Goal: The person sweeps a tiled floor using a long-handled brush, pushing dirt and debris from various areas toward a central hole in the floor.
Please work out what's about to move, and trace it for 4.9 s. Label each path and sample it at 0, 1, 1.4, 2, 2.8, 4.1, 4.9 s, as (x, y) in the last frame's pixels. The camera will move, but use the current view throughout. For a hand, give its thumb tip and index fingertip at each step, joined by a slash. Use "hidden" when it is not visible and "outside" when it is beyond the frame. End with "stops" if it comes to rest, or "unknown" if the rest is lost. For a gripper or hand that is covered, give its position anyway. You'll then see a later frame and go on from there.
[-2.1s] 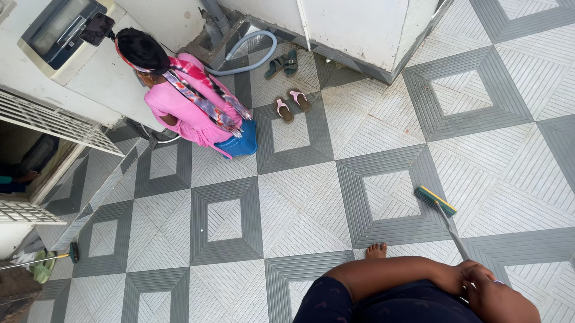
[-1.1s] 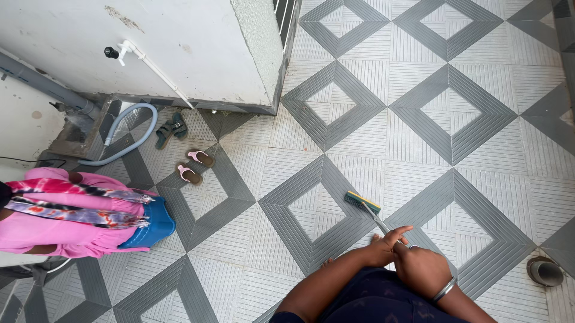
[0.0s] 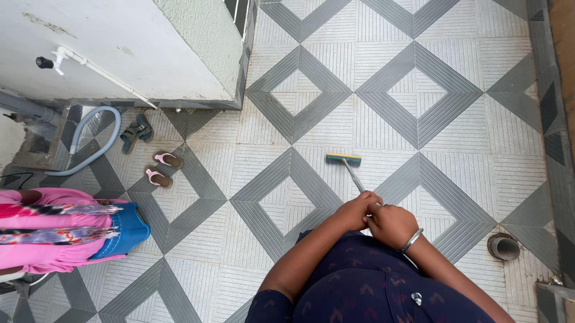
long-handled brush with green and yellow head: (354, 177) (343, 158) (330, 163) (269, 180) (256, 71) (328, 23) (360, 1)
left hand: (369, 220)/(382, 201) (363, 202)/(362, 200) (362, 210)/(360, 206) (329, 186)/(323, 185) (309, 67)/(308, 64) (355, 44)/(355, 43) (393, 27)/(397, 21)
right hand: (367, 219)/(371, 214) (357, 209)/(357, 204) (360, 217)/(354, 208) (335, 186)/(325, 182) (310, 60)/(305, 59) (343, 22)/(347, 24) (396, 10)/(394, 6)

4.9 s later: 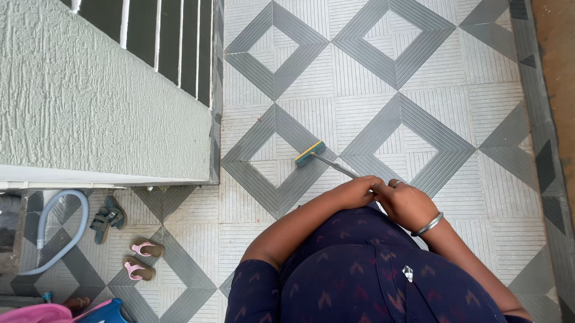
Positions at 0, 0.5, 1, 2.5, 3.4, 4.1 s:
long-handled brush with green and yellow head: (333, 165) (345, 157) (309, 116) (244, 66) (251, 67) (230, 88)
left hand: (376, 196)/(380, 189) (382, 196)/(386, 194) (343, 166)/(343, 158) (286, 90)/(283, 95) (296, 95)/(293, 94) (287, 100)/(283, 100)
right hand: (379, 198)/(375, 186) (382, 199)/(381, 190) (339, 169)/(339, 166) (277, 101)/(278, 100) (287, 95)/(285, 95) (289, 101)/(288, 102)

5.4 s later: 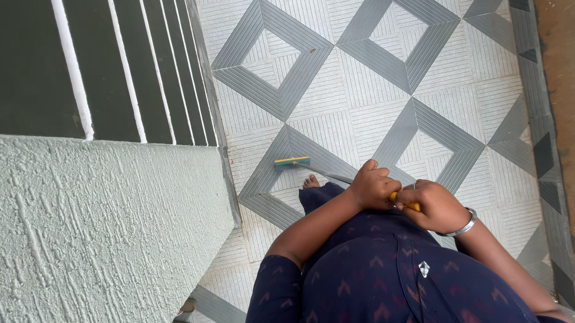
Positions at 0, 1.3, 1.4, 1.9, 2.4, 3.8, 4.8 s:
long-handled brush with green and yellow head: (325, 173) (288, 160) (295, 139) (358, 42) (304, 100) (307, 92) (377, 12)
left hand: (401, 194)/(390, 193) (356, 149)/(352, 138) (364, 131)/(360, 128) (402, 75)/(392, 77) (368, 97)/(361, 93) (357, 94)/(353, 88) (405, 40)/(395, 46)
right hand: (401, 210)/(399, 208) (362, 151)/(360, 151) (372, 134)/(370, 135) (399, 90)/(393, 84) (377, 101)/(377, 98) (367, 95)/(365, 93) (401, 50)/(402, 47)

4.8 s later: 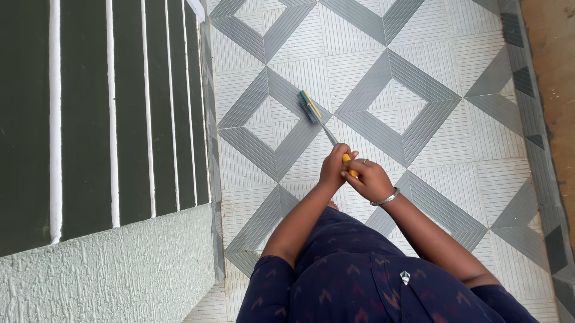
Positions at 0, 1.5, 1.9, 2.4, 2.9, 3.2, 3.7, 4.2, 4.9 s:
long-handled brush with green and yellow head: (329, 134) (365, 155) (343, 125) (315, 104) (299, 59) (287, 59) (287, 60) (344, 62) (344, 1)
left hand: (359, 157)/(351, 159) (351, 205)/(351, 180) (345, 187)/(345, 168) (335, 150)/(340, 127) (299, 131)/(295, 107) (290, 132)/(286, 112) (293, 133)/(293, 116) (295, 111)/(291, 101) (323, 64)/(315, 62)
right hand: (344, 175)/(346, 171) (418, 220)/(416, 206) (369, 195)/(369, 178) (334, 147)/(339, 141) (308, 108)/(312, 98) (303, 114)/(308, 99) (304, 108)/(305, 94) (394, 104)/(387, 93) (382, 37)/(381, 30)

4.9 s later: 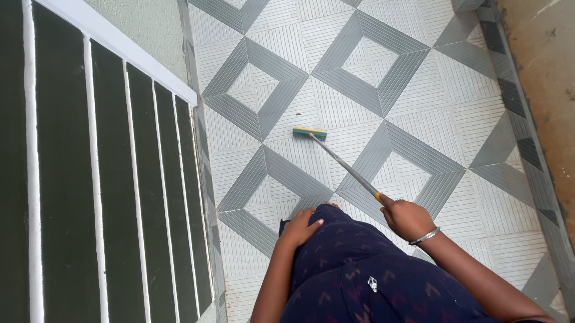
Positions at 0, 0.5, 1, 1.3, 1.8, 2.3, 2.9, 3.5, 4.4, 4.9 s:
long-handled brush with green and yellow head: (339, 160) (310, 128) (288, 77) (282, 92) (244, 89) (266, 45) (289, 48) (326, 4) (368, 29) (361, 5)
left hand: (322, 221)/(313, 208) (316, 196)/(310, 186) (275, 141)/(274, 133) (275, 147)/(275, 138) (279, 135)/(276, 111) (271, 119)/(267, 101) (271, 114)/(270, 105) (278, 75)/(273, 75) (298, 53)/(294, 51) (295, 64)/(295, 62)
right hand: (382, 208)/(380, 192) (341, 170)/(337, 158) (309, 129)/(315, 115) (294, 132)/(301, 124) (262, 120)/(267, 115) (286, 92)/(284, 79) (307, 95)/(307, 87) (367, 45)/(359, 38) (439, 59)/(434, 43) (417, 36)/(417, 31)

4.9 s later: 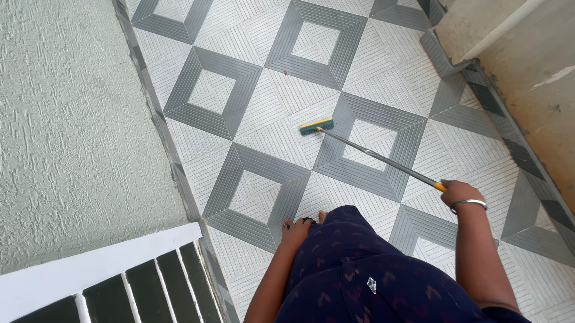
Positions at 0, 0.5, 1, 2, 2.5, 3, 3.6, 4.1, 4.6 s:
long-handled brush with green and yellow head: (368, 152) (375, 165) (382, 151) (285, 225) (303, 147) (268, 103) (252, 127) (298, 53) (329, 49)
left hand: (314, 231)/(311, 222) (301, 241)/(293, 235) (300, 245)/(292, 239) (299, 243)/(292, 239) (284, 226)/(278, 222) (269, 204)/(264, 199) (273, 169)/(269, 160) (270, 152)/(263, 152) (276, 136)/(273, 141)
right hand: (446, 196)/(440, 182) (464, 201)/(463, 192) (454, 192)/(453, 184) (340, 209)/(340, 206) (381, 139)/(383, 138) (302, 135)/(304, 127) (310, 131)/(312, 126) (356, 57)/(359, 55) (374, 89)/(377, 76)

